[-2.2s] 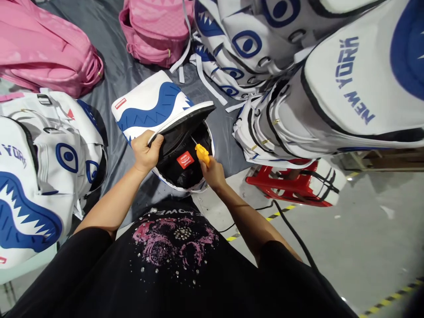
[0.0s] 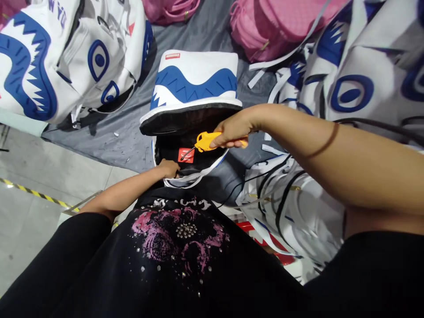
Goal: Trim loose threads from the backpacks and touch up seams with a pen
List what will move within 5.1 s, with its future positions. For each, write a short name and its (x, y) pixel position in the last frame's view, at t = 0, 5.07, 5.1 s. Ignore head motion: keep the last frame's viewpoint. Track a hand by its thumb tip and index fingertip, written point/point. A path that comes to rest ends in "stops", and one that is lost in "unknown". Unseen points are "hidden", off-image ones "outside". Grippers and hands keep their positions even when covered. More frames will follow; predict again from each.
orange air blow gun: (209, 141) (176, 144) (178, 150)
white and blue shark backpack: (192, 113) (251, 120) (251, 120)
white and blue shark backpack: (56, 62) (124, 93) (125, 93)
right hand: (205, 151)/(223, 149) (170, 137)/(172, 145) (172, 144)/(173, 151)

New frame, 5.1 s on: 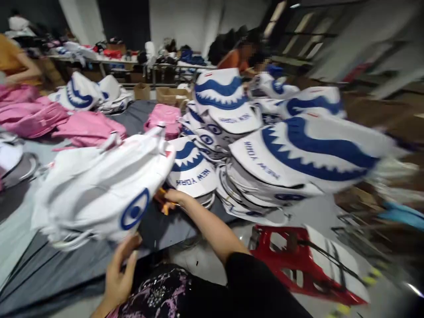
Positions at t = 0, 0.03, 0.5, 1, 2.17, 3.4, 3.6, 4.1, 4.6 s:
orange air blow gun: (164, 200) (167, 204) (193, 203) hidden (154, 182) (183, 250) (168, 272) (161, 252) (161, 249)
white and blue shark backpack: (119, 188) (119, 188) (137, 190) (133, 211) (131, 212) (133, 208) (134, 208) (136, 203) (136, 203)
right hand: (158, 198)/(162, 202) (161, 202)/(164, 206) (189, 209)/(192, 213) unknown

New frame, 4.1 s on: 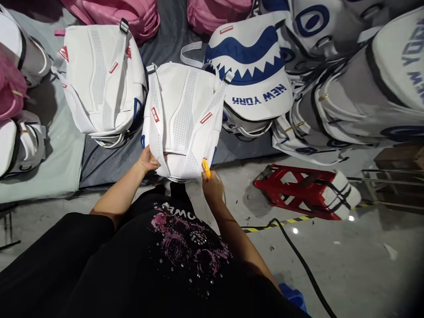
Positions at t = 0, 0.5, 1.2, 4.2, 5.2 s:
orange air blow gun: (206, 168) (205, 166) (211, 180) (173, 130) (172, 131)
white and blue shark backpack: (184, 120) (184, 120) (184, 123) hidden (172, 124)
left hand: (156, 139)/(158, 148) (142, 140)/(161, 142) (157, 151)/(160, 152) unknown
right hand: (205, 176)/(209, 178) (202, 172)/(206, 174) (209, 185)/(212, 186) (168, 138)/(192, 132) (169, 137)/(190, 128)

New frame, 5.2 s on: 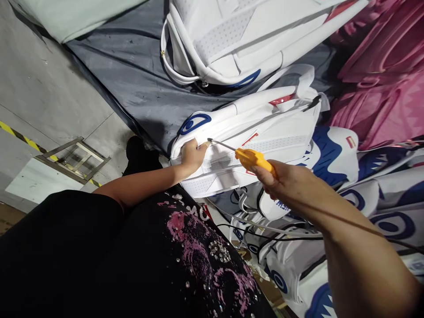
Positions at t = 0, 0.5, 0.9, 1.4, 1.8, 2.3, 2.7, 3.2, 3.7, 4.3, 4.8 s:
orange air blow gun: (252, 160) (250, 160) (256, 158) (254, 157) (254, 158) (253, 155) (256, 157) (295, 199) (273, 205) (260, 199) hidden
white and blue shark backpack: (248, 141) (245, 142) (247, 140) (247, 140) (247, 139) (247, 138) (246, 139) (258, 135) (278, 112) (253, 102) (231, 72)
left hand: (209, 142)/(201, 150) (208, 142)/(203, 148) (208, 142)/(202, 148) (206, 136)/(200, 137) (205, 136)/(201, 136) (204, 136)/(202, 135) (204, 139)/(201, 138) (228, 143)/(213, 151) (284, 102)/(266, 108) (261, 33)/(267, 29) (277, 125)/(307, 77)
right hand: (247, 164)/(264, 180) (244, 164)/(264, 179) (248, 163)/(266, 177) (247, 161)/(263, 178) (248, 163)/(261, 176) (247, 162)/(259, 174) (250, 164)/(265, 182) (291, 209)/(276, 217) (271, 218)/(253, 212) (254, 202)/(240, 189) unknown

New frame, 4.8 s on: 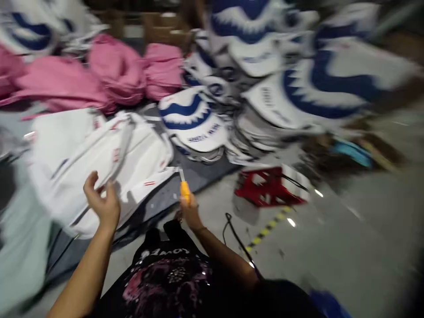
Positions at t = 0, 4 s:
left hand: (119, 184)/(103, 176) (324, 230)/(313, 231)

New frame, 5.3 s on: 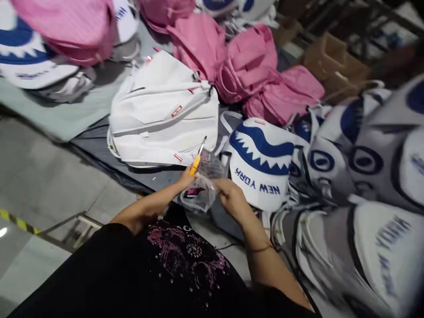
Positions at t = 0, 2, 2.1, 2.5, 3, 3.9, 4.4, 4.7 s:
orange air blow gun: (195, 164) (180, 164) (181, 163) (180, 150) (181, 144) (117, 86) (133, 86) (134, 85)
white and blue shark backpack: (166, 122) (166, 122) (166, 122) (166, 122) (166, 122) (163, 103) (176, 105) (180, 106)
clear plastic bag of supplies: (205, 181) (196, 172) (195, 169) (197, 169) (196, 164) (185, 128) stops
green pen: hidden hidden hidden hidden hidden (161, 88) (168, 96) (166, 97)
left hand: (199, 174)/(197, 170) (172, 170)/(176, 167) (172, 170)/(176, 166) (174, 159)/(178, 155) (179, 155)/(180, 152) (122, 86)/(130, 94) (135, 83)/(145, 96) (134, 81)/(145, 94)
right hand: (220, 189)/(206, 185) (177, 171)/(178, 172) unknown

